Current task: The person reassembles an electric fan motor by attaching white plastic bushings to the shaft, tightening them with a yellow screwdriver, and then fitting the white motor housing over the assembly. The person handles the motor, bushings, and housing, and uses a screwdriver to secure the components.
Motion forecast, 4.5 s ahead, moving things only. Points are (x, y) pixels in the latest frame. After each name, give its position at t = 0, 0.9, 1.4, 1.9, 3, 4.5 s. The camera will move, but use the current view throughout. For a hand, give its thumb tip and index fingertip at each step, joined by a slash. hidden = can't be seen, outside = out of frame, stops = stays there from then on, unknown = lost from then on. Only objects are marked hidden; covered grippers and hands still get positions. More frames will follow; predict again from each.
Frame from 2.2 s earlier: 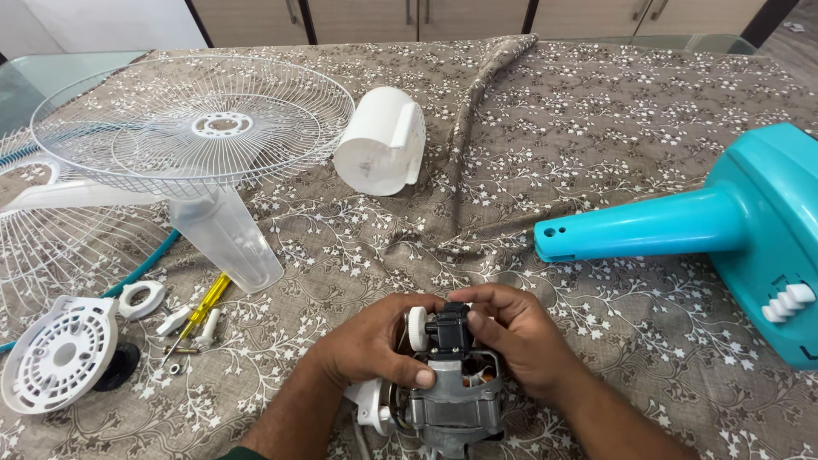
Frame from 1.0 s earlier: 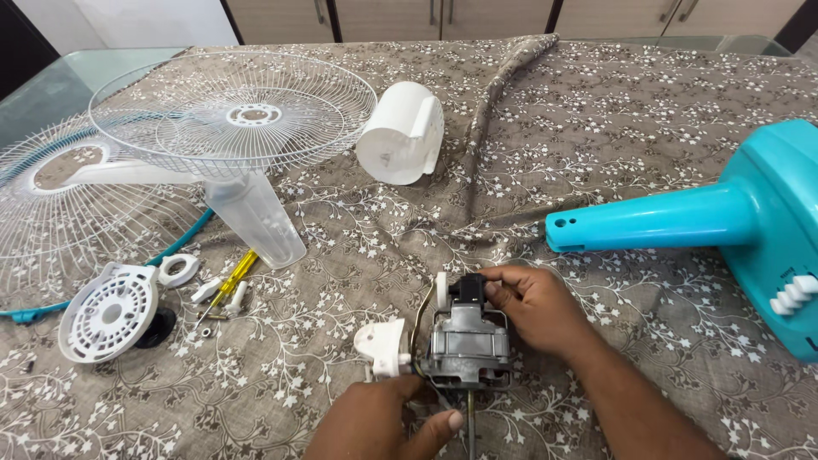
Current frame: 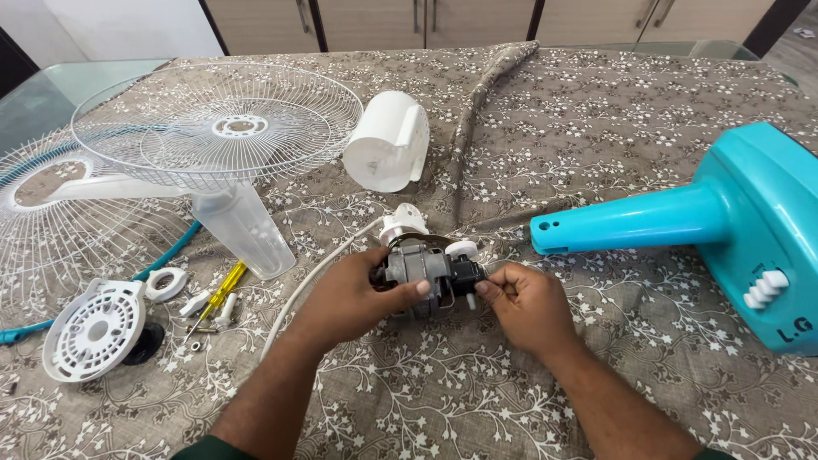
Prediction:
left hand: (425, 292)/(390, 266) (465, 304)/(465, 267) (458, 302)/(463, 267) (459, 300)/(463, 266) (453, 302)/(463, 266) (441, 326)/(437, 257)
right hand: (479, 287)/(489, 294) (478, 281)/(487, 278) (525, 282)/(513, 263) (511, 267)/(506, 273) (482, 278)/(483, 272) (484, 274)/(484, 262)

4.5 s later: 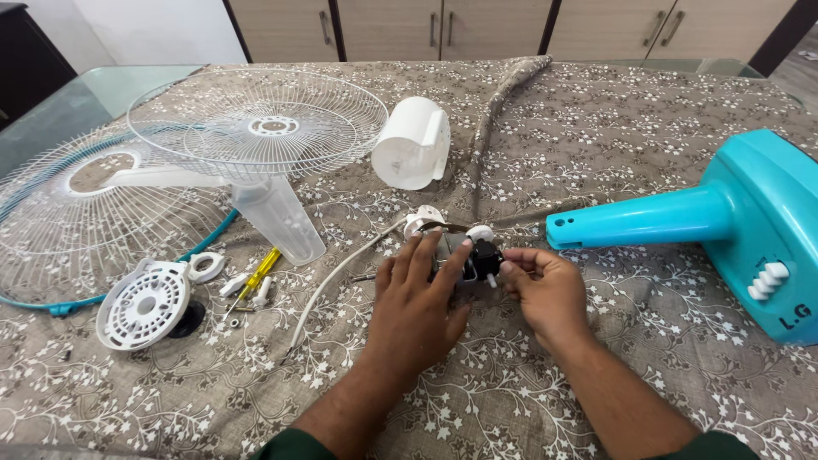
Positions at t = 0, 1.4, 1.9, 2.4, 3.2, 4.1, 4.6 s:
yellow screwdriver: (259, 273) (262, 283) (491, 317) (530, 300) (520, 295) stops
left hand: (465, 310)/(464, 244) (214, 290)/(204, 275) (462, 291)/(449, 286) (498, 289)/(482, 236) (496, 289)/(482, 239) (467, 292)/(426, 223) (466, 292)/(429, 227)
right hand: (503, 266)/(503, 255) (449, 355)/(453, 345) (488, 333)/(493, 300) (526, 310)/(532, 296) (525, 311)/(526, 301) (522, 304)/(520, 308) (525, 294)/(523, 312)

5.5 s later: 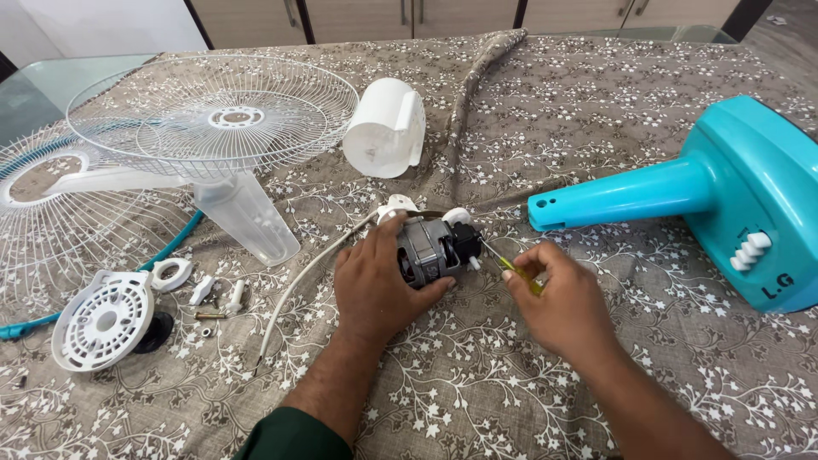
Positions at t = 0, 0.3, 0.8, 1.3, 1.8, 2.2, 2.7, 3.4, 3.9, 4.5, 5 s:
right hand: (511, 271)/(519, 266) (515, 279)/(510, 271) (522, 268)/(522, 258) (512, 267)/(515, 254) (503, 271)/(514, 264) (513, 273)/(527, 264) (512, 270)/(526, 263) (504, 263)/(528, 262) (506, 272)/(522, 268) (504, 266)/(505, 277) (515, 255)/(503, 274)

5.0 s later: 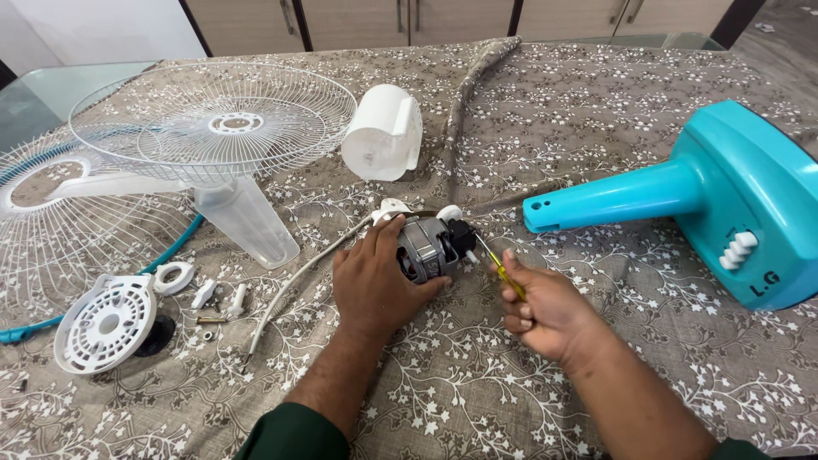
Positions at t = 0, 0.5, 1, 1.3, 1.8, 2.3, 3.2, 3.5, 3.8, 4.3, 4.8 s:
yellow screwdriver: (504, 275) (501, 257) (498, 271) (468, 294) (341, 326) (342, 325) (344, 326) (346, 324) (351, 329) stops
round white perforated motor cover plate: (107, 323) (107, 323) (107, 323) (107, 323) (107, 323) (107, 323) (107, 323) (107, 323) (103, 321) (5, 325) (74, 342)
left hand: (444, 289)/(393, 218) (442, 287)/(395, 223) (443, 289)/(399, 220) (436, 293)/(394, 207) (221, 319)/(213, 284) (173, 342)/(175, 326) (193, 307)/(195, 313) (174, 298)/(167, 295) (127, 355)/(94, 321) outside (54, 383)/(58, 347)
right hand: (510, 256)/(498, 276) (493, 261)/(502, 252) (506, 257)/(484, 270) (474, 272)/(461, 306) (367, 349)/(333, 318) (350, 350)/(334, 323) (349, 349)/(334, 325) (351, 349)/(337, 325) (343, 354)/(327, 315) (313, 386)/(304, 321) (310, 388)/(310, 327)

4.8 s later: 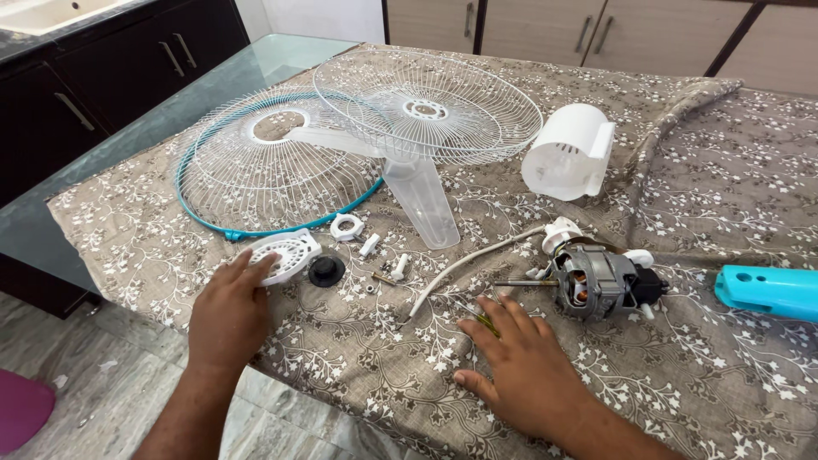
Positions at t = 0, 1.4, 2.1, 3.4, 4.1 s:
round white perforated motor cover plate: (281, 257) (379, 288) stops
turquoise fan base with black underside: (782, 293) (782, 293) (782, 293) outside outside
left hand: (267, 284)/(275, 257) (361, 254)/(360, 236) (315, 226)/(315, 226) (509, 275)/(497, 274) (517, 280)/(506, 277)
right hand: (457, 373)/(464, 316) (455, 358)/(465, 305) (457, 360)/(471, 316) outside outside

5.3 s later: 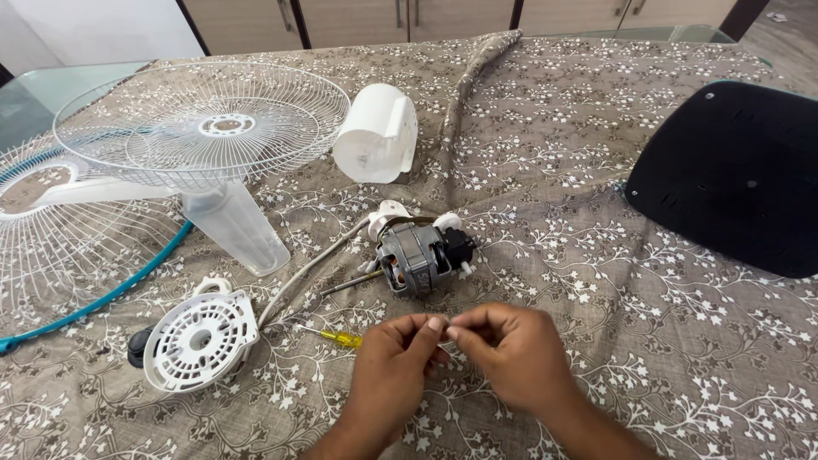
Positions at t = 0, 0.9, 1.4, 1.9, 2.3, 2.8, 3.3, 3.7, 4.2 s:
grey metal fan motor with black gearbox: (413, 257) (411, 255) (410, 255) (412, 257) (408, 249) (381, 244) (395, 245) (405, 251) (404, 252)
yellow screwdriver: (340, 337) (340, 337) (340, 337) (340, 337) (340, 337) (430, 310) (494, 291) (489, 317) (484, 351)
small metal screw: (445, 340) (461, 271) (459, 269) (458, 268) hidden hidden hidden hidden hidden
left hand: (437, 328)/(447, 333) (432, 304)/(372, 268) (432, 304)/(372, 290) (432, 306)/(370, 292) (421, 295)/(365, 287) (384, 272)/(351, 274) (411, 283)/(358, 282) (420, 296)/(360, 271) (419, 297)/(362, 287)
right hand: (457, 335)/(459, 334) (468, 281)/(464, 276) (465, 276)/(466, 270) (465, 268)/(474, 279) (454, 278)/(461, 279) (381, 372)/(364, 343) (522, 280)/(503, 275) (508, 305)/(497, 297) (482, 330)/(484, 325)

